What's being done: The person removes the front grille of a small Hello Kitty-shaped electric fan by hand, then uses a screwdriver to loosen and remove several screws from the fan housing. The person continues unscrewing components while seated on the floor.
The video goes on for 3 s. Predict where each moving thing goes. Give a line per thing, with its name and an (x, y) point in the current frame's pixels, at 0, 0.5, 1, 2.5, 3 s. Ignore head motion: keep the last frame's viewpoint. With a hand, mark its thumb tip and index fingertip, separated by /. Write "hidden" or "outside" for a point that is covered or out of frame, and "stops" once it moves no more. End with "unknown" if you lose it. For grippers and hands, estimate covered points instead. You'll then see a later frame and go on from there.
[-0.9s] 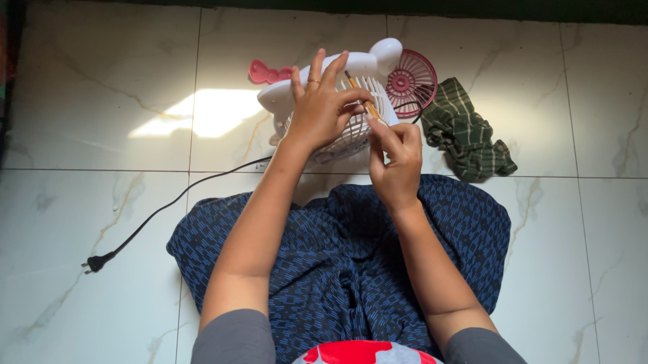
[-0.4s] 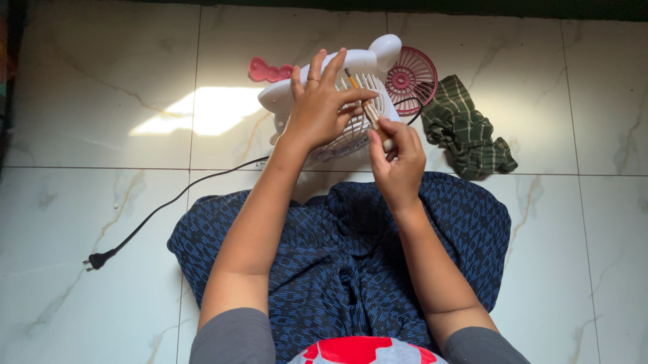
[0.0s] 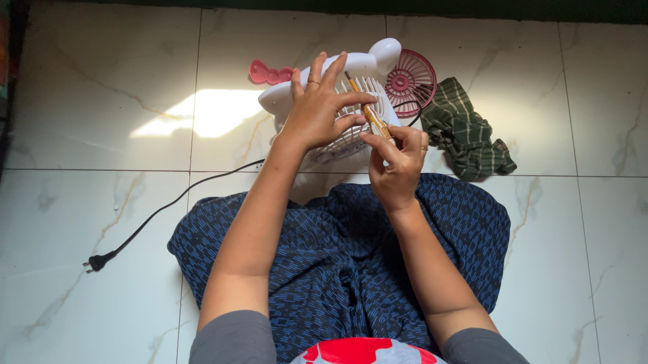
left hand: (365, 125)/(370, 103) (362, 117)/(368, 101) (358, 114)/(364, 99) (357, 112)/(364, 99) (358, 108)/(362, 96)
right hand: (376, 143)/(364, 132) (377, 133)/(383, 114) (376, 139)/(394, 108) (384, 132)/(383, 122) (373, 147)/(378, 123)

